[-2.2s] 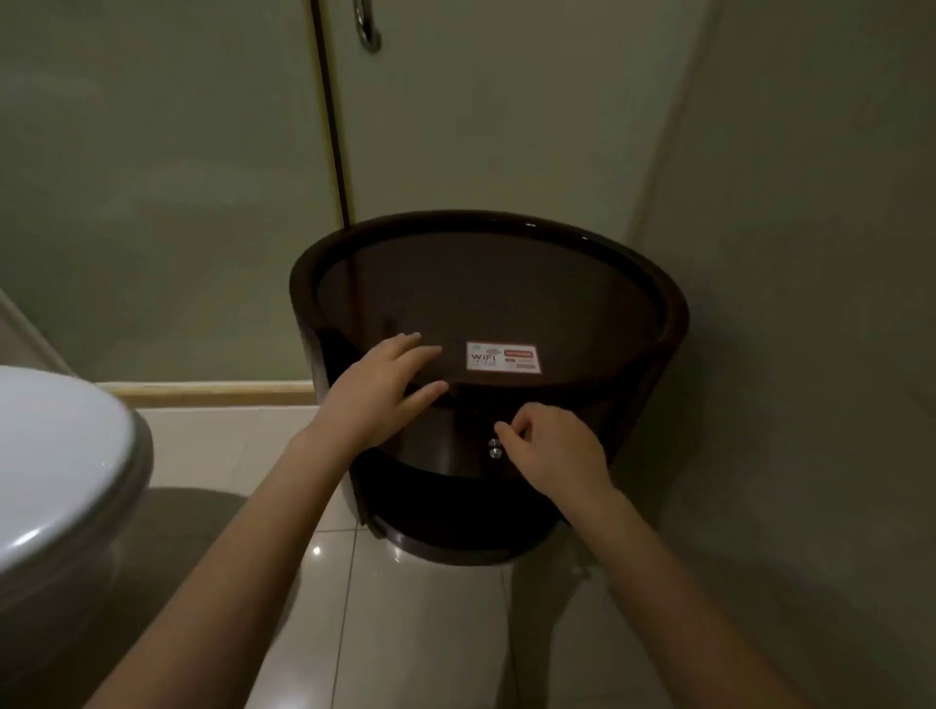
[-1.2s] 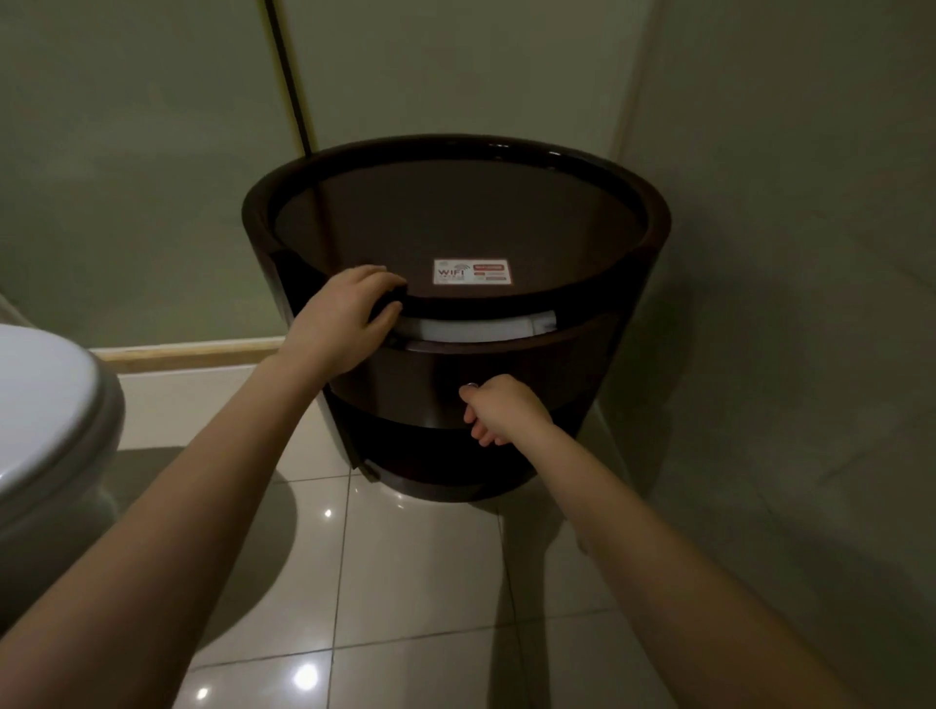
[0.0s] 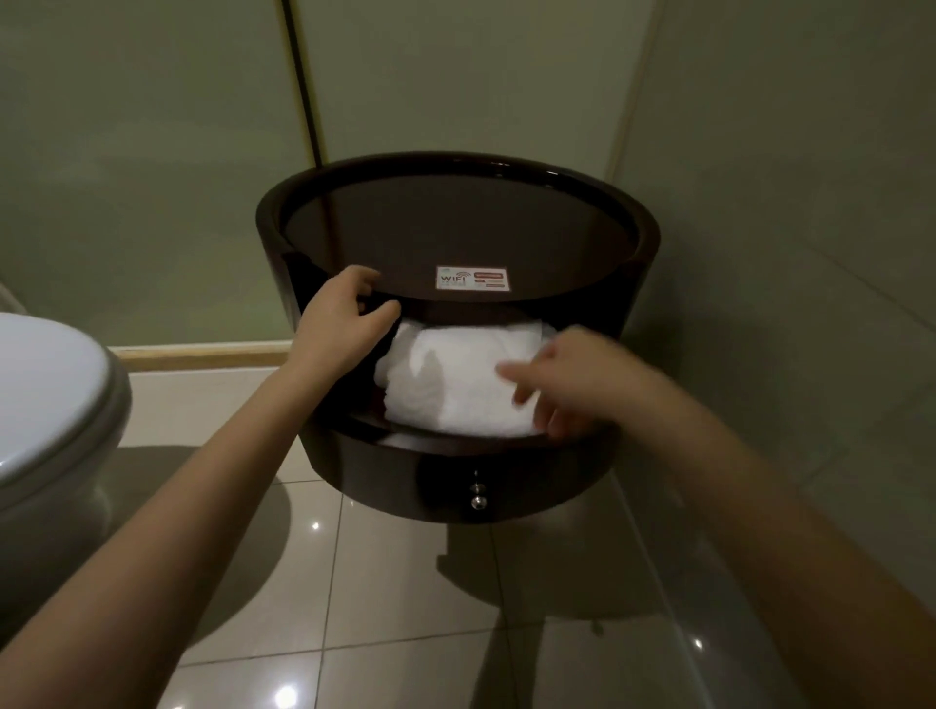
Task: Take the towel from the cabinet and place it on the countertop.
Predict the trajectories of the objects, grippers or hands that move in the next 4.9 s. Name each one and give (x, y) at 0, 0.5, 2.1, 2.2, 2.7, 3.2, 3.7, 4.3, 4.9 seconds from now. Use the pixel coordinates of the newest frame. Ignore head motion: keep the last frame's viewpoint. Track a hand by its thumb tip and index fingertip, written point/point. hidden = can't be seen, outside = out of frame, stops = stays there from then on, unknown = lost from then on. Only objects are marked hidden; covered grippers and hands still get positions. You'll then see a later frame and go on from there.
dark wooden drawer with metal knob: (468, 468) (468, 468) (468, 468) (468, 468) (468, 468) (468, 468) (468, 468) (471, 455) (461, 389)
white towel with wavy pattern: (462, 377) (471, 377) (498, 161) (490, 104) (465, 181) (467, 207) stops
folded white towel: hidden (484, 443) (515, 280) (503, 237) (475, 270) (476, 290) (473, 281) stops
left hand: (394, 300)/(381, 277) (448, 361)/(424, 368) (425, 106)/(447, 158) (417, 62)/(437, 112) (418, 162)/(429, 179) (426, 190)/(429, 205) (377, 237)/(373, 279) (384, 287)/(392, 272) (383, 291)/(390, 264)
right hand: (490, 365)/(516, 407) (491, 361)/(542, 364) (584, 137)/(542, 163) (571, 98)/(545, 112) (509, 182)/(515, 160) (507, 201)/(533, 187) (540, 206)/(588, 175) (470, 449)/(472, 420) (470, 375)/(494, 349)

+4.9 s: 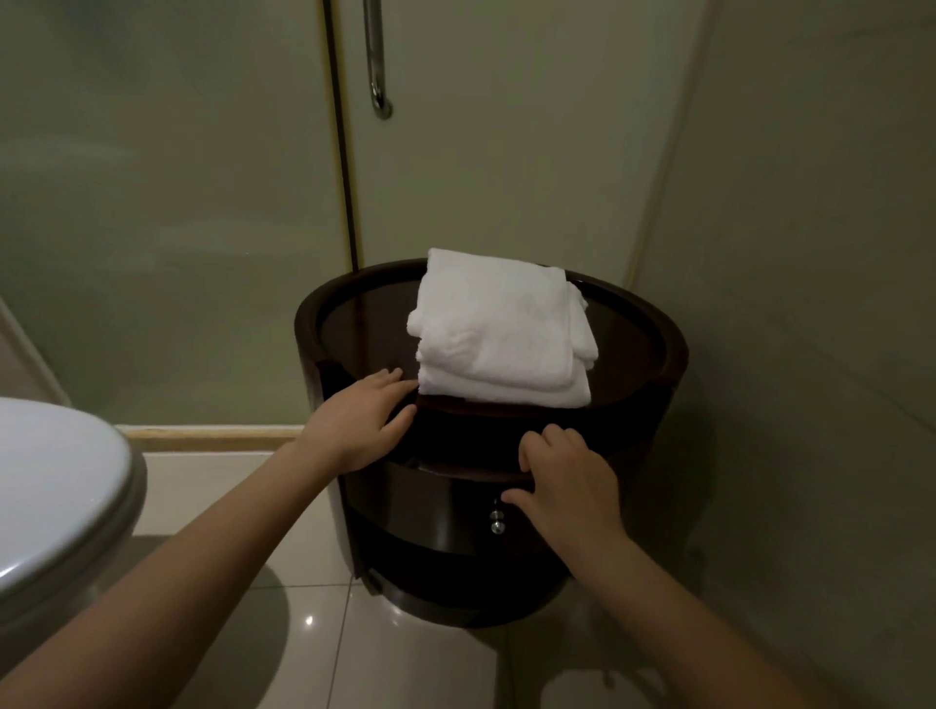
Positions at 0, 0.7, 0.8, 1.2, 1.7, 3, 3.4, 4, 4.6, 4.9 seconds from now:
dark wooden drawer with metal knob: (486, 504) (488, 481) (488, 481) (488, 481) (488, 481) hidden hidden hidden hidden hidden
white towel with wavy pattern: (494, 319) (494, 319) (498, 319) (497, 322) (489, 297) hidden hidden hidden hidden hidden
left hand: (412, 403)/(420, 373) (389, 284)/(400, 311) (427, 274)/(434, 306) (467, 292)/(473, 312) (443, 266)/(460, 276) unknown
right hand: (498, 496)/(525, 471) (568, 275)/(582, 296) (562, 280)/(577, 310) (528, 302)/(543, 316) (538, 282)/(531, 292) unknown

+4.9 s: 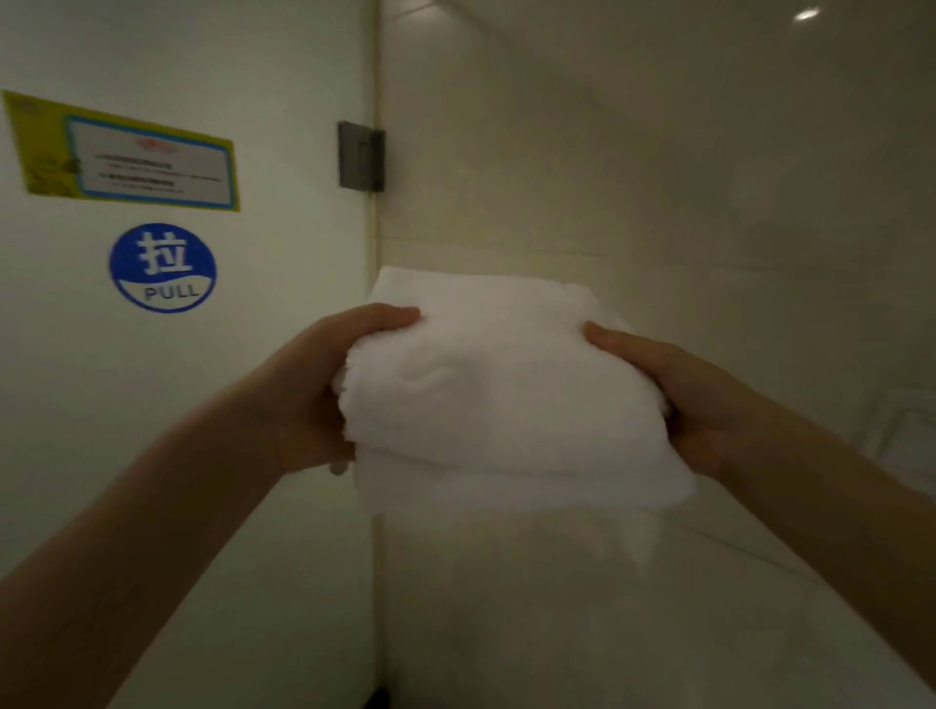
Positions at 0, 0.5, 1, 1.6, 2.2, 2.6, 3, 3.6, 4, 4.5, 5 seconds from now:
white towel with wavy pattern: (500, 374) (836, 425) hidden hidden hidden hidden hidden hidden hidden hidden hidden
folded white towel: (519, 490) (852, 600) hidden hidden hidden hidden hidden hidden hidden hidden hidden
left hand: (420, 316)/(436, 331) (715, 343)/(741, 371) outside unknown
right hand: (591, 339)/(565, 364) outside/(921, 393) unknown

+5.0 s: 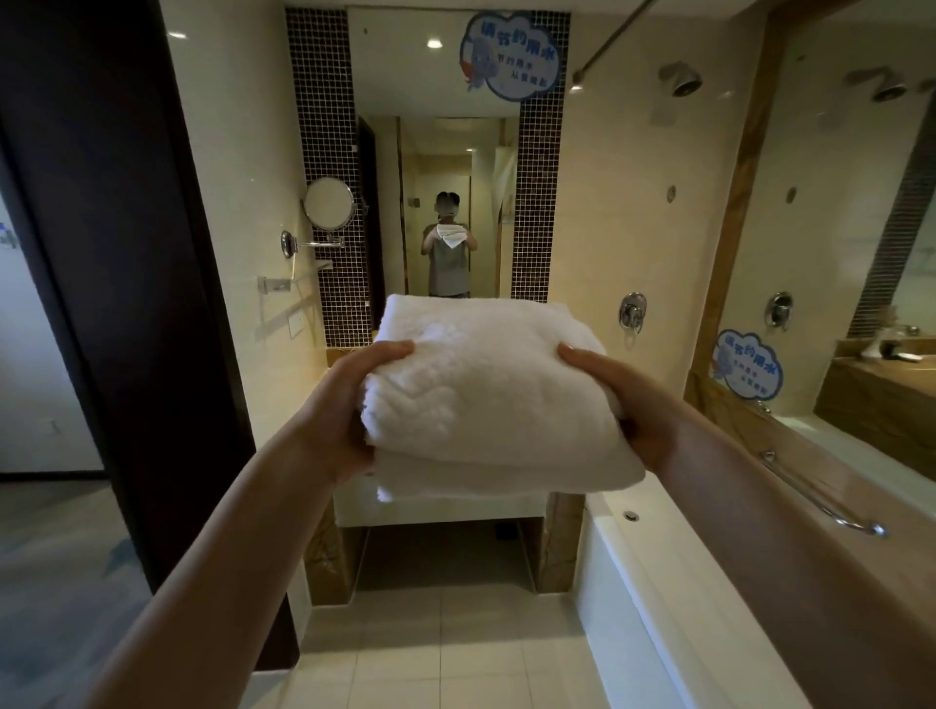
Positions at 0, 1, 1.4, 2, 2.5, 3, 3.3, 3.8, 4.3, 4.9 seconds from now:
white towel with wavy pattern: (491, 383) (486, 312) (462, 299) (457, 292) (467, 277) (460, 274) (460, 268) (484, 274) (508, 294) (521, 332)
folded white towel: (500, 477) (494, 350) (463, 328) (458, 315) (469, 296) (459, 288) (457, 283) (481, 286) hidden hidden
left hand: (416, 351)/(441, 374) (448, 291)/(463, 304) (431, 280)/(442, 292) (430, 277)/(439, 288) (445, 265)/(452, 274) (440, 263)/(448, 270) (442, 257)/(450, 264) (467, 265)/(473, 270) (491, 291)/(496, 293) (504, 329)/(508, 333)
right hand: (558, 359)/(548, 374) (527, 297)/(513, 314) (497, 288)/(491, 302) (483, 280)/(482, 293) (490, 267)/(487, 280) (480, 268)/(476, 276) (478, 262)/(477, 272) (502, 267)/(499, 274) (523, 291)/(521, 296) (534, 331)/(538, 339)

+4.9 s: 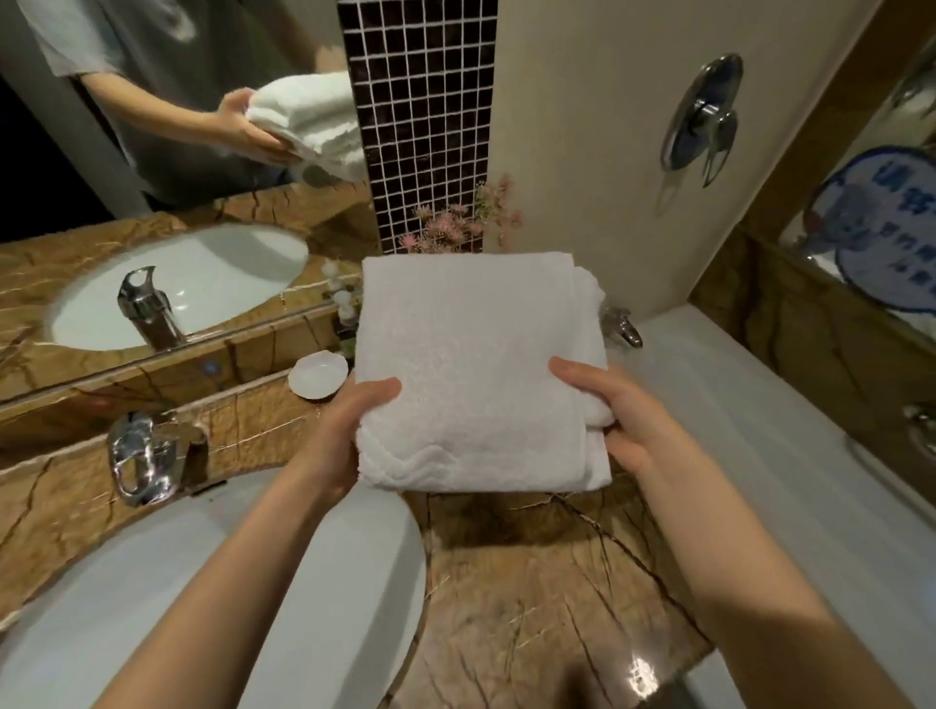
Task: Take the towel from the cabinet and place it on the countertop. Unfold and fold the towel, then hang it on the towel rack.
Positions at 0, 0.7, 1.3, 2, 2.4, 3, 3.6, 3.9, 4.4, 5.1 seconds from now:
white towel with wavy pattern: (477, 371) (482, 424) (487, 424) (483, 423) (487, 424) (500, 393) (495, 326) (420, 463) outside outside
left hand: (403, 394)/(415, 376) (428, 434)/(431, 427) (438, 430)/(441, 420) (432, 433)/(435, 421) (456, 383)/(440, 373) (495, 416)/(477, 356) (425, 436)/(407, 410) (267, 525)/(263, 524) outside outside
right hand: (548, 374)/(538, 357) (527, 429)/(528, 413) (525, 426)/(534, 411) (527, 427)/(545, 419) (524, 431)/(584, 398) (514, 379)/(512, 371) (519, 256)/(510, 226) (504, 329)/(497, 300) (414, 613)/(421, 585) outside

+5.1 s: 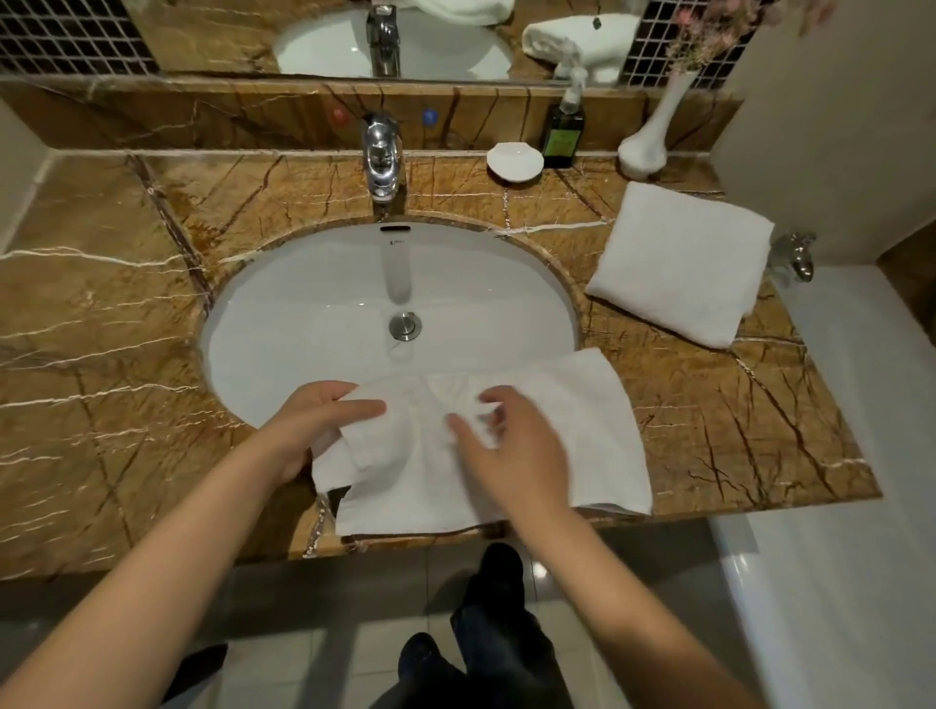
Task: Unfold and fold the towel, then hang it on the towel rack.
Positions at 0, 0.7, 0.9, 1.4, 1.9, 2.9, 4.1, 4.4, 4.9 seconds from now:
white towel with wavy pattern: (483, 446) (450, 462) (472, 457) (478, 460) (480, 464) (501, 460) (513, 458) (512, 454) (504, 454)
left hand: (386, 406)/(387, 407) (308, 456)/(319, 434) (291, 469)/(308, 452) (523, 439)/(491, 396) (453, 500)/(437, 457) (481, 471)/(458, 424) (616, 422)/(609, 418) (599, 408)/(592, 406) (608, 411)/(601, 407)
right hand: (446, 415)/(476, 393) (550, 406)/(542, 393) (632, 398)/(628, 385) (537, 439)/(546, 394) (615, 440)/(631, 393) (609, 413)/(614, 368) (709, 392)/(722, 396) (709, 347)/(705, 353) (711, 419)/(728, 348)

